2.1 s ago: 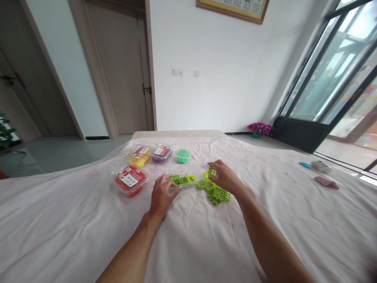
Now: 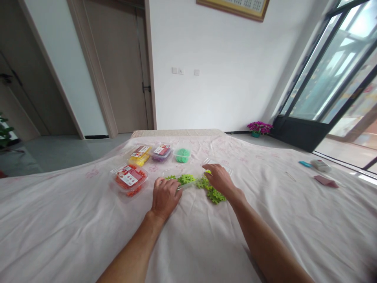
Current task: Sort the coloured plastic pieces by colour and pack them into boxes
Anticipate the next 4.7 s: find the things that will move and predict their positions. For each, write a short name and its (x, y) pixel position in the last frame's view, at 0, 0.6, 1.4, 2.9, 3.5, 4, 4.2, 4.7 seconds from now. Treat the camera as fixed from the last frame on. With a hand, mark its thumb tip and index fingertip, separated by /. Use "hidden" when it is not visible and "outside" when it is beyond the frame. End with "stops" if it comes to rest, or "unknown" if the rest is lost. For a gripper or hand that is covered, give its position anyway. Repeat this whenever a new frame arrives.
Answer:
clear plastic box for lime green pieces: (182, 182) (181, 183) (186, 185) (186, 182) (186, 182) (190, 184) (190, 183) (188, 181)
lime green plastic tile: hidden hidden hidden (218, 181) (215, 169) (202, 174) hidden hidden
left hand: (182, 189)/(183, 186) (179, 186)/(170, 170) (186, 194)/(179, 173) (181, 189)/(183, 182) (181, 189)/(182, 182) (183, 191)/(185, 184) (184, 191)/(185, 184) (181, 189)/(182, 182)
right hand: (205, 174)/(202, 169) (207, 182)/(205, 171) (195, 178)/(192, 168) (220, 184)/(219, 179) (214, 174)/(213, 165) (201, 180)/(197, 168) (207, 174)/(204, 167) (211, 184)/(212, 177)

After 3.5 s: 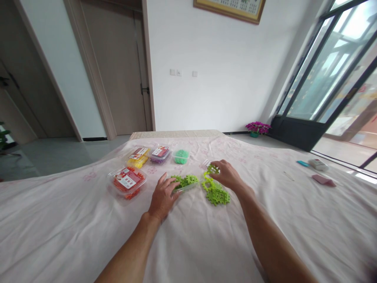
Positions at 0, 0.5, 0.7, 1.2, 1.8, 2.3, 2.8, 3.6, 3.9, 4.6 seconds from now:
lime green plastic tile: (213, 170) (200, 176) hidden hidden hidden hidden hidden hidden hidden hidden
lime green window tile: hidden hidden hidden hidden hidden (219, 184) (200, 171) (191, 176) hidden hidden
yellow-green plastic frame piece: hidden hidden hidden hidden hidden hidden hidden (206, 185) (207, 185) (210, 172)
left hand: (180, 191)/(181, 184) (182, 193)/(184, 186) (182, 193)/(183, 186) (179, 191)/(181, 184) (180, 191)/(180, 184) (180, 191)/(181, 184) (182, 192)/(183, 186) (178, 189)/(179, 181) (177, 189)/(178, 179) (180, 190)/(172, 173)
right hand: (212, 175)/(211, 166) (200, 181)/(196, 170) (206, 175)/(203, 168) (210, 186)/(211, 178) (219, 194)/(214, 183) (219, 176)/(217, 177) (207, 165)/(203, 165) (213, 179)/(211, 174) (210, 193)/(204, 181) (209, 178)/(210, 169)

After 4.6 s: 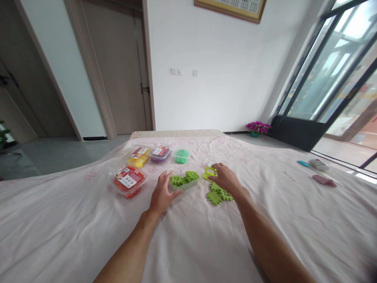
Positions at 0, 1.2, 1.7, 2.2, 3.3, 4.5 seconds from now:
left hand: (181, 189)/(172, 172) (185, 192)/(185, 186) (178, 189)/(172, 170) (172, 201)/(164, 175) (170, 201)/(166, 177) (182, 190)/(167, 169)
right hand: (210, 177)/(211, 169) (219, 172)/(218, 167) (228, 175)/(230, 172) (254, 200)/(256, 197) (257, 198)/(258, 203) (253, 198)/(254, 200)

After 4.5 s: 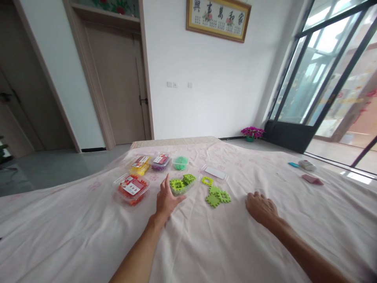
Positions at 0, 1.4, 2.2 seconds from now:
bunch of lime green tiles: (220, 194) (194, 175) (190, 180)
right hand: (247, 199)/(248, 200) (195, 180)/(191, 169) (197, 173)/(192, 174)

